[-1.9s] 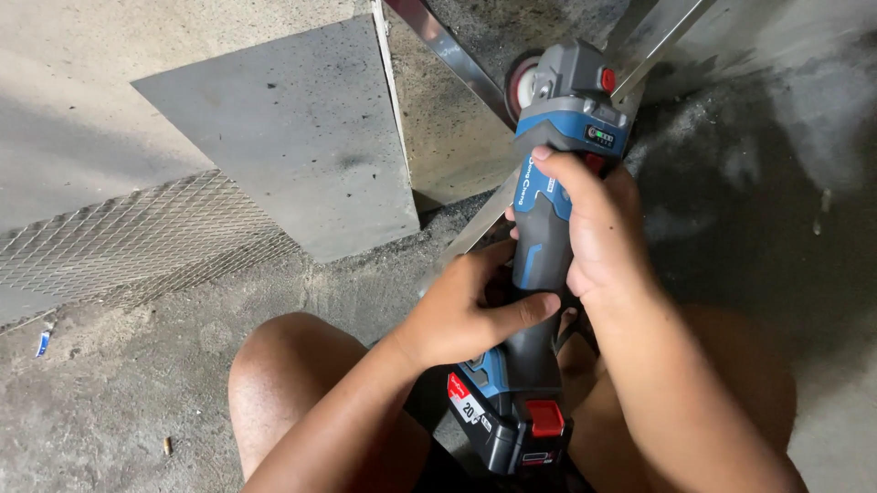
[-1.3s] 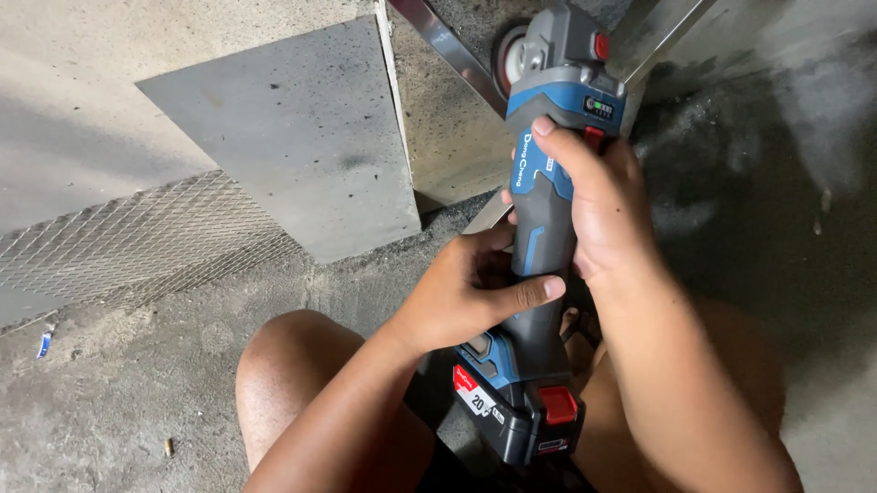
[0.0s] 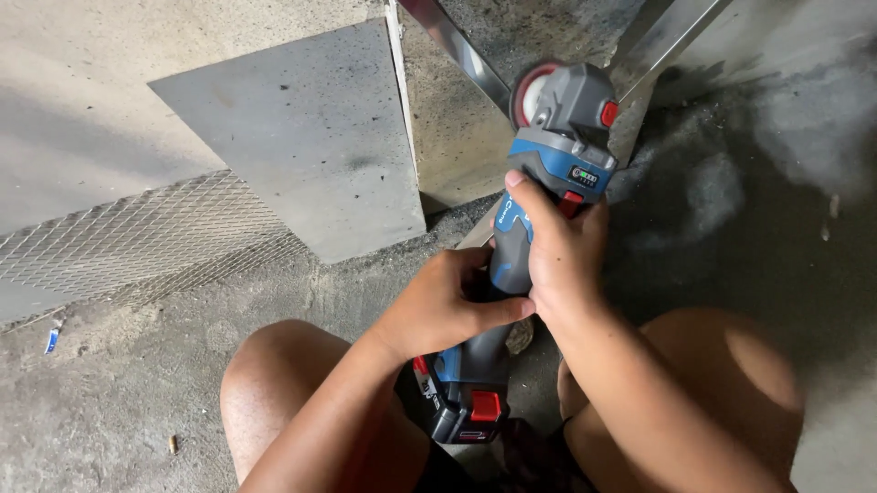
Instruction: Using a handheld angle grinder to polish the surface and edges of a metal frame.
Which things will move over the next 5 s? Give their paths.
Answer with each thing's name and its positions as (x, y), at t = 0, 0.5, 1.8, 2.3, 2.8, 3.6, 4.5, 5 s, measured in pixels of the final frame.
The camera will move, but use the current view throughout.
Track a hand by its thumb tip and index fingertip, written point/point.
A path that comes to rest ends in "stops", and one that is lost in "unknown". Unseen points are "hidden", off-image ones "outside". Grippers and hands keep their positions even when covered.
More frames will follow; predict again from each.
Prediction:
blue and gray cordless angle grinder: (526, 226) (512, 188) (495, 206) (514, 229) (525, 226) (519, 230) (514, 233) (506, 230)
left hand: (524, 313)/(506, 283) (531, 281)/(506, 264) (518, 290)/(474, 255) (522, 308)/(483, 262) (533, 306)/(506, 263) (499, 300)/(484, 258) stops
right hand: (497, 175)/(532, 166) (473, 150)/(508, 129) (447, 193)/(505, 151) (464, 205)/(523, 179) (482, 199)/(537, 181) (492, 202)/(526, 190) (490, 209)/(515, 193) (468, 215)/(507, 189)

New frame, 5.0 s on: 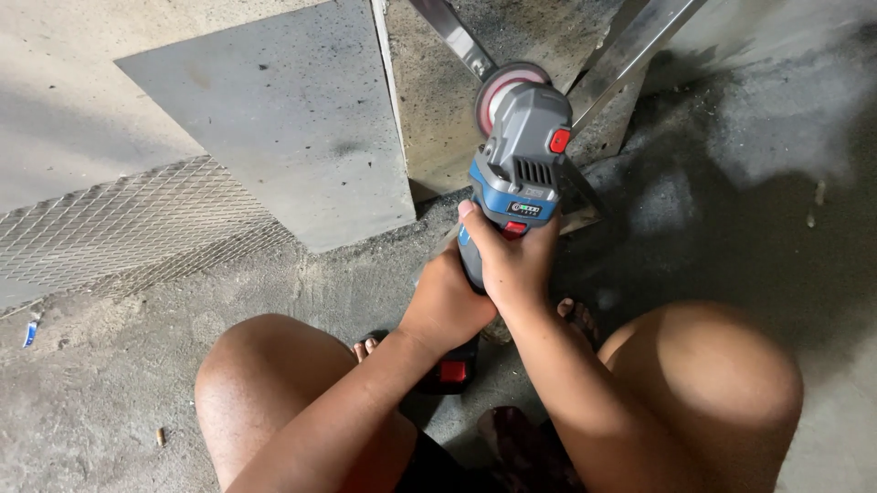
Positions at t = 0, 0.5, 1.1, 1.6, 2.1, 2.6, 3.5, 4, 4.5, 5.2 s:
blue and gray cordless angle grinder: (502, 222) (498, 223) (502, 225) (502, 223) (504, 217) (492, 189) (512, 196) (501, 208) (492, 204) (486, 198)
left hand: (499, 291)/(475, 255) (506, 287)/(480, 253) (507, 295)/(483, 266) (510, 294)/(486, 263) (510, 285)/(478, 244) (505, 264)/(468, 220) (507, 275)/(483, 235) (501, 282)/(474, 246) (500, 276)/(473, 247) (499, 268)/(475, 231)
right hand: (462, 207)/(503, 180) (460, 210)/(504, 182) (463, 212)/(507, 187) (465, 208)/(513, 180) (467, 199)/(516, 172) (442, 177)/(501, 135) (467, 183)/(503, 154) (451, 196)/(496, 163) (437, 189)/(489, 152) (427, 186)/(477, 143)

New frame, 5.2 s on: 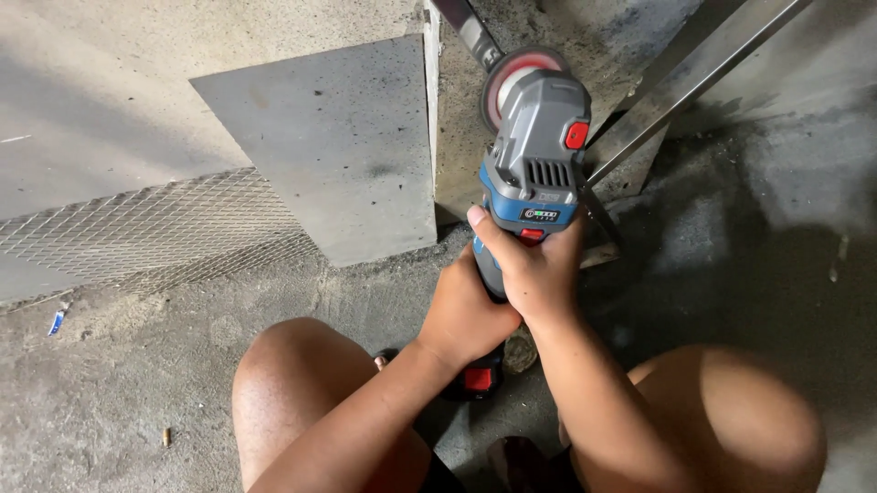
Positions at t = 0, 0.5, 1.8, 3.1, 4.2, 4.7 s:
right hand: (463, 211)/(514, 174) (472, 215)/(519, 194) (477, 207)/(518, 189) (482, 215)/(523, 191) (481, 214)/(524, 191) (493, 216)/(514, 207)

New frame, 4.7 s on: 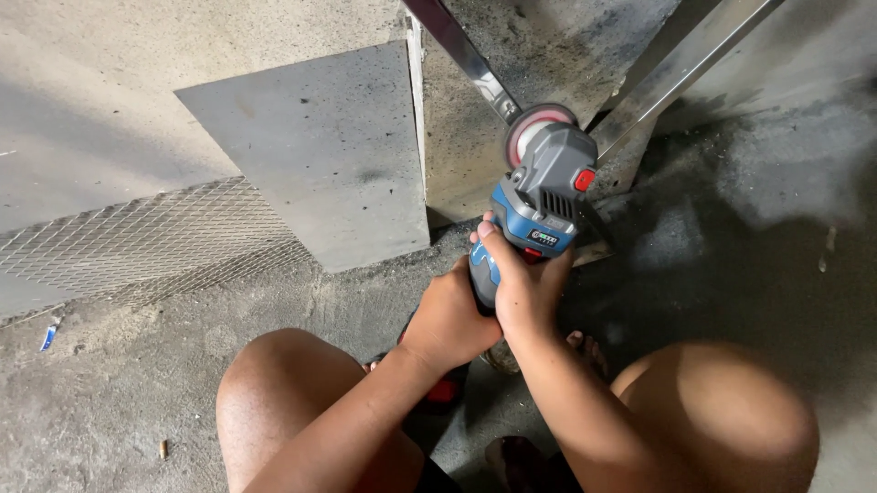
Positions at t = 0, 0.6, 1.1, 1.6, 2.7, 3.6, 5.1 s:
blue and gray cordless angle grinder: (518, 244) (507, 223) (490, 212) (524, 204) (530, 211) (519, 222) (504, 216)
left hand: (509, 315)/(481, 271) (515, 298)/(485, 264) (499, 286)/(472, 248) (513, 299)/(480, 250) (506, 308)/(481, 259) (508, 312)/(495, 281) (491, 308)/(480, 279)
right hand: (483, 224)/(504, 215) (448, 199)/(494, 179) (425, 195)/(482, 162) (479, 182)/(515, 171) (492, 197)/(546, 180) (465, 215)/(506, 183) (458, 206)/(497, 178)

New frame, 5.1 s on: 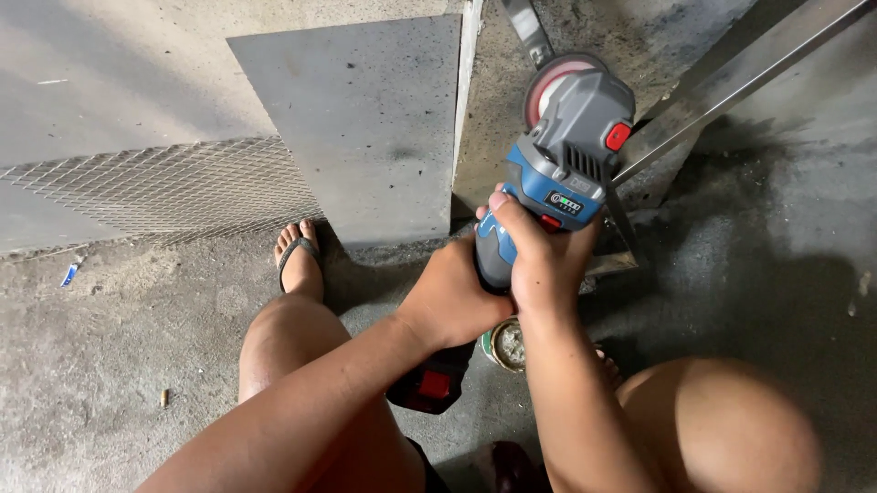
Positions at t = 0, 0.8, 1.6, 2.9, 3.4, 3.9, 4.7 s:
blue and gray cordless angle grinder: (536, 205) (522, 213) (527, 216) (529, 225) (543, 224) (536, 218) (519, 213)
right hand: (491, 190)/(533, 165) (468, 199)/(514, 174) (478, 202)/(515, 179) (484, 209)/(526, 194) (505, 206)/(544, 192) (492, 203)/(531, 185) (470, 202)/(513, 175)

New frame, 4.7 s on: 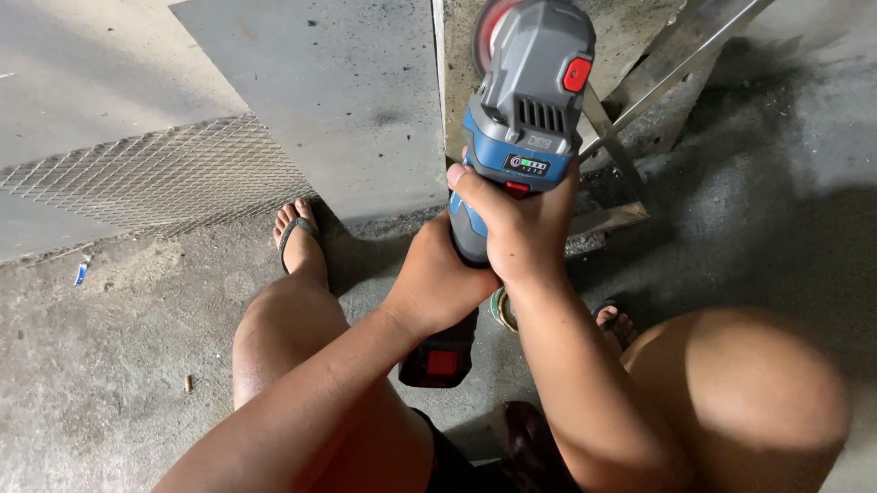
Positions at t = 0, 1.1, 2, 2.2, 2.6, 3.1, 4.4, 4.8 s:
blue and gray cordless angle grinder: (507, 174) (524, 181) (532, 175) (540, 177) (529, 177) (534, 174) (511, 148) (507, 149)
left hand: (511, 278)/(489, 244) (524, 284)/(502, 247) (538, 279)/(513, 241) (533, 282)/(512, 243) (538, 280)/(515, 243) (527, 284)/(507, 246) (522, 253)/(502, 217) (513, 252)/(499, 220)
right hand: (447, 165)/(495, 129) (460, 172)/(504, 139) (469, 169)/(510, 136) (472, 168)/(518, 138) (463, 168)/(503, 135) (472, 163)/(514, 139) (439, 145)/(479, 99) (438, 147)/(478, 104)

